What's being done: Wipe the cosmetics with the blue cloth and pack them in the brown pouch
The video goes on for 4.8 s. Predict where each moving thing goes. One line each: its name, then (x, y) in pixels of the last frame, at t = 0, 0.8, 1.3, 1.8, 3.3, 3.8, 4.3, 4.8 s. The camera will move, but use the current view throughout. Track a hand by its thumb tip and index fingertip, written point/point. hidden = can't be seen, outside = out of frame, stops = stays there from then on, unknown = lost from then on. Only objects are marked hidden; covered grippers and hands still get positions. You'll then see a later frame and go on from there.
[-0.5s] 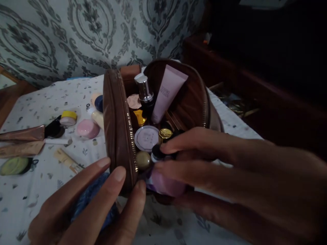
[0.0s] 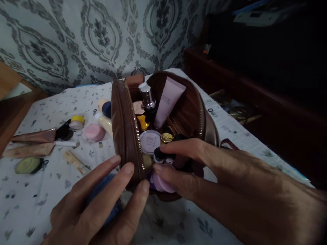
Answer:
blue cloth: (104, 194) (105, 207) (112, 193) (108, 193) (112, 209) (112, 215) (112, 220) (82, 181)
round lilac-pink jar: hidden (155, 176) (167, 186) (167, 182) (151, 178) (153, 178) (156, 178) (158, 178)
left hand: (119, 200)/(144, 188) (108, 207)/(138, 190) (112, 187)/(148, 168) (112, 186)/(143, 168) (118, 204)/(149, 181) unknown

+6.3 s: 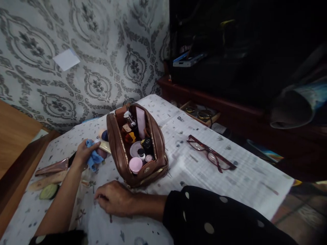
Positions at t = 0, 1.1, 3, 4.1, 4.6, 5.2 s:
blue cloth: (93, 157) hidden (92, 213) (94, 210) (98, 204) (85, 178)
cream tube with white cap: (104, 146) (86, 185) (83, 184) (92, 183) (98, 187) (103, 175)
right hand: (97, 201)/(92, 201) (86, 189)/(91, 185) (88, 200)/(94, 197) (95, 194)/(98, 177) (103, 194)/(96, 174) (101, 203)/(99, 188)

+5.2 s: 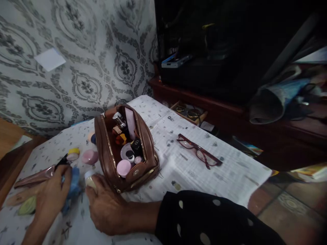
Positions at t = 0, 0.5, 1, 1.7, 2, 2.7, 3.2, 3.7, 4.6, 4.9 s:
blue cloth: (72, 185) (73, 168) (72, 181) (68, 219) (67, 225) (70, 224) (51, 238) outside outside outside
cream tube with white cap: (91, 181) (90, 184) (93, 223) stops
small jar with yellow lid: (74, 154) (76, 151) (76, 163) (77, 195) (81, 197) (77, 200) (73, 215) (76, 228) (82, 201) (84, 197)
left hand: (70, 169)/(70, 169) (78, 154)/(76, 148) unknown
right hand: (90, 211)/(87, 195) (90, 210)/(86, 197) (83, 199)/(84, 179) (76, 217)/(80, 195) (69, 216)/(75, 193) (56, 227)/(75, 199) outside/(70, 211) outside/(69, 227) (72, 200)/(79, 204) (62, 219)/(83, 198)

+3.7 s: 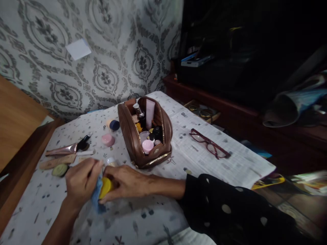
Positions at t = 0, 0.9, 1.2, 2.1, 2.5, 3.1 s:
blue cloth: (98, 193) (98, 199) (99, 200) (90, 209) (122, 154) (120, 160)
small jar with yellow lid: (106, 187) (106, 170) (108, 168) (103, 184) (145, 150) (132, 115)
left hand: (101, 161)/(98, 175) (107, 175)/(108, 161) (105, 168)/(109, 166) (98, 189)/(110, 166) (127, 131)/(136, 128) (119, 136)/(124, 130)
right hand: (95, 211)/(103, 184) (108, 163)/(109, 170) (103, 174)/(112, 166) (97, 203)/(108, 176) (143, 157)/(140, 138) (129, 121)/(129, 108)

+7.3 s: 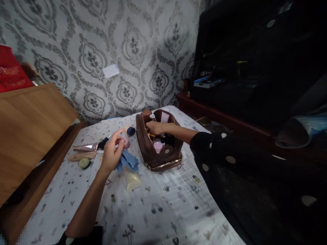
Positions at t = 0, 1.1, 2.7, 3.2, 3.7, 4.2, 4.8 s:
blue cloth: (128, 161) (124, 142) (127, 139) (115, 166) (115, 162) hidden hidden
peach jar with navy lid: (130, 131) (130, 131) (131, 130) (123, 151) (128, 158) (127, 160) (122, 165)
left hand: (124, 139)/(125, 130) (121, 140)/(121, 137) (133, 133)/(130, 126) (123, 148)/(122, 143) (115, 152)/(116, 148) (125, 160)/(129, 152) (121, 162)/(124, 156)
right hand: (147, 135)/(147, 132) (127, 162)/(125, 157) (128, 163)/(125, 155) (126, 164)/(131, 144) (123, 166)/(127, 153) (122, 167)/(123, 158) (121, 172)/(120, 159)

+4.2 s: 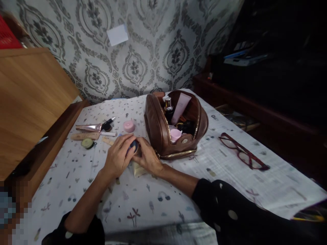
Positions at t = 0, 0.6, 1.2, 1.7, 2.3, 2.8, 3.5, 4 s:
blue cloth: hidden hidden (118, 160) (118, 162) (117, 164) (114, 171) (119, 173) (124, 176)
peach jar with navy lid: (135, 146) (130, 151) (132, 149) (131, 149) (130, 149) (126, 159) (128, 156) (128, 156)
left hand: (133, 146)/(137, 137) (129, 148)/(133, 141) (130, 153)/(134, 138) (129, 154)/(129, 139) (129, 151)/(127, 141) (121, 163)/(130, 144) (118, 142)/(125, 137) (113, 136)/(127, 139)
right hand: (129, 153)/(131, 143) (128, 158)/(126, 144) (128, 157)/(130, 142) (128, 158)/(129, 144) (127, 157)/(130, 143) (129, 162)/(125, 161) (123, 171)/(127, 148) (125, 165)/(121, 145)

